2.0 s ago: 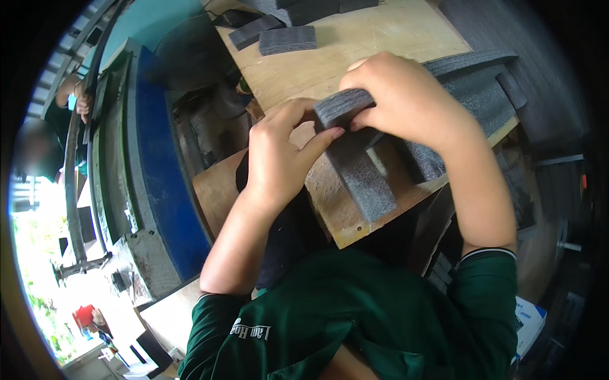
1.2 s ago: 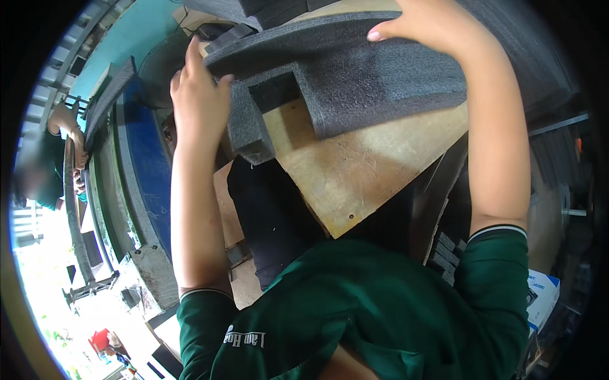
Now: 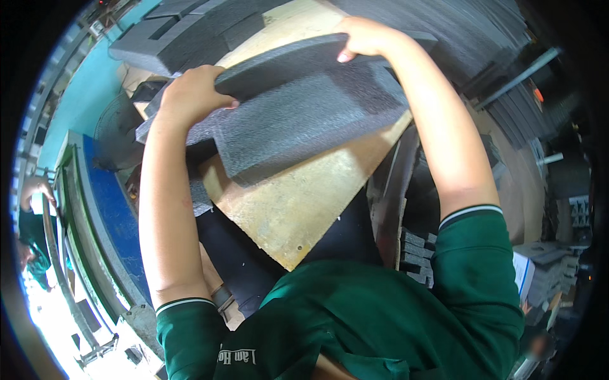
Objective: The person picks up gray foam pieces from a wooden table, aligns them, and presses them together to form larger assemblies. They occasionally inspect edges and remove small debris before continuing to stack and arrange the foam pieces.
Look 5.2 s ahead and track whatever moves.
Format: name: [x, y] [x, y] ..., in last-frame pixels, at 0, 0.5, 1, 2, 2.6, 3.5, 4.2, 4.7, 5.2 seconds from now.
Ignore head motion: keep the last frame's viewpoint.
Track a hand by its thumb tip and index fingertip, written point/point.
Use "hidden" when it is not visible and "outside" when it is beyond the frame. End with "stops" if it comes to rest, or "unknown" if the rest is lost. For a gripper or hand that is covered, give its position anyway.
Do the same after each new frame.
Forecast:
gray foam assembly with raised side strip: [300, 109] [309, 104] [307, 108] [234, 120] [182, 134] [197, 193] [246, 207] [242, 217] [87, 356]
left hand: [231, 106]/[222, 77] [231, 106]/[225, 74] [240, 105]/[224, 79] [217, 205]/[195, 175] [208, 167]/[186, 84] [231, 219]/[213, 129] [241, 246]/[209, 158] [294, 265]/[210, 184] [265, 305]/[217, 227]
right hand: [337, 60]/[332, 42] [402, 56]/[395, 37] [442, 65]/[432, 41] [389, 107]/[384, 89] [337, 119]/[321, 57] [319, 190]/[312, 186] [344, 283]/[343, 201] [327, 297]/[301, 254] [293, 275]/[261, 182]

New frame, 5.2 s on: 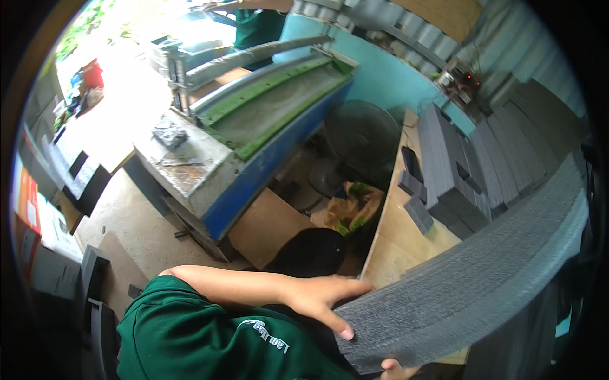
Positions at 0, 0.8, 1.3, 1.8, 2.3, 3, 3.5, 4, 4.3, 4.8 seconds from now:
gray foam assembly with raised side strip: [485, 290] [55, 114] [70, 142] [82, 153] stops
long gray foam block with two notches: [442, 166] [442, 166] [442, 166] [442, 166] [442, 166] [460, 177] [437, 184] [425, 177] [400, 166] [437, 180]
left hand: [352, 336]/[385, 284] [45, 181]/[56, 142] [70, 187]/[86, 162] [236, 194]/[241, 191] [423, 219]/[440, 202] [436, 216]/[448, 214] [319, 244]/[321, 228] [384, 180]/[379, 167] [371, 196]/[376, 193] [387, 207]/[394, 187]
right hand: [405, 347]/[423, 307] [361, 246]/[363, 241] [352, 263]/[354, 253] [348, 260]/[353, 257] [410, 228]/[408, 227] [435, 228]/[424, 222] [455, 239]/[437, 248] [403, 227]/[447, 226] [388, 232]/[418, 223] [435, 243]/[442, 243]

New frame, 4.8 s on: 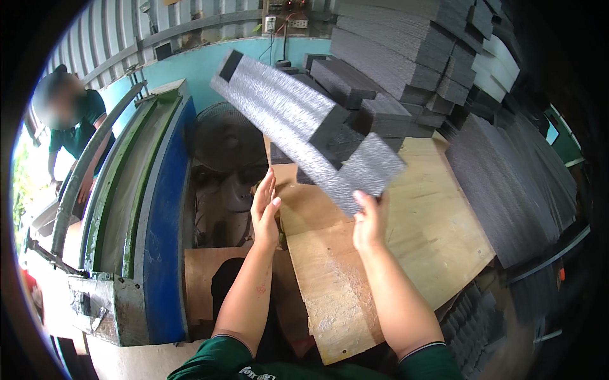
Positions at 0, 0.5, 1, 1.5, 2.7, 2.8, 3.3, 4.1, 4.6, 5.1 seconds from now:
long gray foam block with two notches: [304, 128] [290, 125] [365, 226] [364, 246] [378, 298] [380, 295] [381, 291] [344, 241] stops
left hand: [278, 200]/[272, 172] [166, 206]/[195, 160] [255, 213]/[272, 188] [266, 220]/[268, 225] [285, 237]/[285, 228] [285, 235]/[285, 226] [283, 237]/[284, 230] [296, 246]/[297, 241] [310, 255]/[311, 251] [301, 265]/[303, 257]
right hand: [357, 192]/[370, 181] [469, 198]/[449, 190] [484, 279]/[489, 267] [386, 230]/[379, 217] [353, 335]/[387, 303] [352, 329]/[386, 298] [405, 297]/[429, 292] [354, 187]/[351, 184] [280, 131]/[289, 125] [281, 135]/[292, 121]

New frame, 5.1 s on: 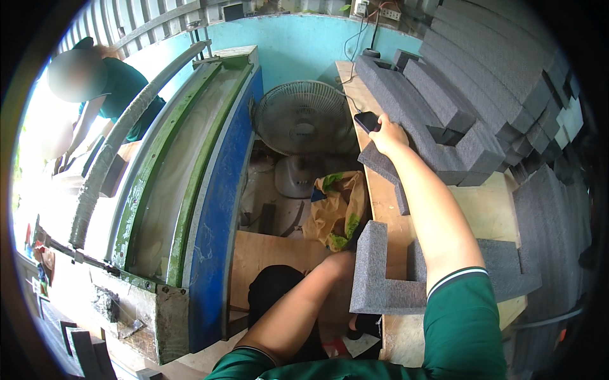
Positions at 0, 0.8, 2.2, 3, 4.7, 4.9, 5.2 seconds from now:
right hand: [371, 135]/[383, 122] [404, 135]/[416, 115] [360, 143]/[363, 126] [388, 166]/[400, 148] [470, 104]/[480, 76] [522, 164]/[542, 137] [512, 243]/[527, 221]

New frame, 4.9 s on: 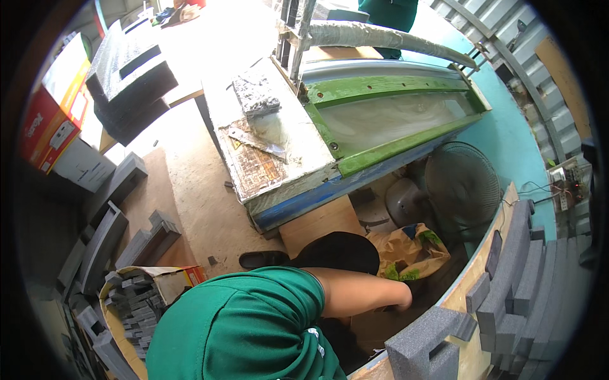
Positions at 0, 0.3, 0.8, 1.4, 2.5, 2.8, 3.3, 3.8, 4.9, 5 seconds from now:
long gray foam block with two notches: [433, 359] [433, 359] [422, 369] [405, 370] outside stops
right hand: [532, 351]/[549, 351] outside [446, 378]/[454, 379] outside outside outside outside outside outside outside

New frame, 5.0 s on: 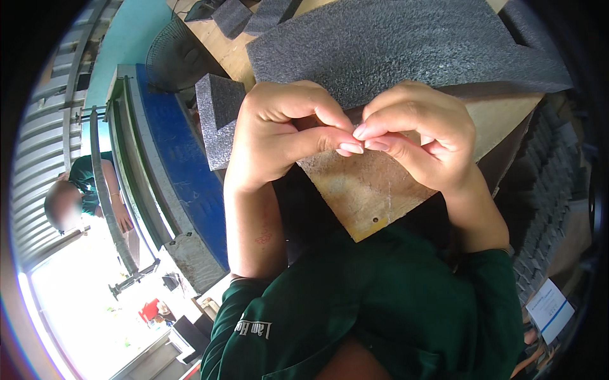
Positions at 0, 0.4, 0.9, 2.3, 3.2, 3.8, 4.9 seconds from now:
long flexible gray foam strips: hidden hidden hidden hidden hidden [568, 309] [533, 328]
left hand: [349, 139]/[346, 133] [350, 137]/[346, 133] [351, 129]/[347, 127] [344, 131]/[337, 127] [352, 121]/[343, 124] [349, 223]/[338, 203] [403, 202]/[427, 183]
right hand: [364, 142]/[365, 131] [368, 142]/[368, 134] [366, 132]/[371, 123] [376, 127]/[378, 124] [507, 205]/[528, 194] unknown

